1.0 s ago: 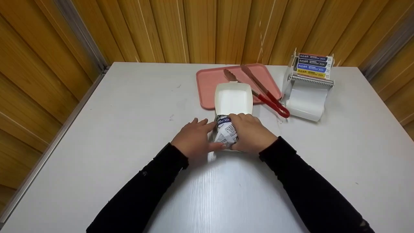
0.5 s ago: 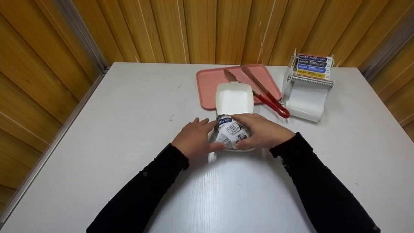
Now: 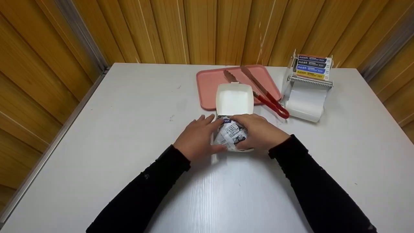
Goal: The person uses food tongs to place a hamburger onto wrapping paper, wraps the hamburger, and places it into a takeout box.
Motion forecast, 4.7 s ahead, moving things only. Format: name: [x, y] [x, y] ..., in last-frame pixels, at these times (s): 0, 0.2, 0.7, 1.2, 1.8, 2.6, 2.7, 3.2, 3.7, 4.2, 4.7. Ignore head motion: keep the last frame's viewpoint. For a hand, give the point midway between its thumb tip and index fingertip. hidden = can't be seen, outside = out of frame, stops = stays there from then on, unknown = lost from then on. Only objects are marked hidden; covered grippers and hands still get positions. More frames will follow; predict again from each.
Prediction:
clamshell burger takeout box: [235, 112] [235, 112] [235, 114] [235, 113] [234, 113] [237, 120] [237, 123] [237, 127] [236, 128] stops
left hand: [229, 137] [233, 143] [233, 142] [232, 141] [232, 141] [227, 137] [223, 140] [222, 142] [225, 132] [229, 131] [228, 131]
right hand: [235, 135] [235, 133] [253, 107] [254, 105] [254, 102] [250, 110] [250, 113] [249, 122] [248, 129] [247, 132] [247, 134]

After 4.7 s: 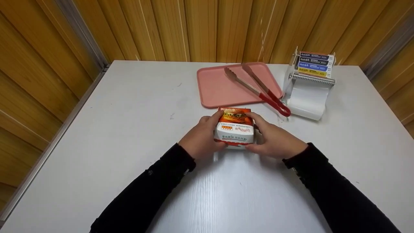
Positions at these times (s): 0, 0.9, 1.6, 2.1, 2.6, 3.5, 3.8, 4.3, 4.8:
right hand: [248, 132] [245, 130] stops

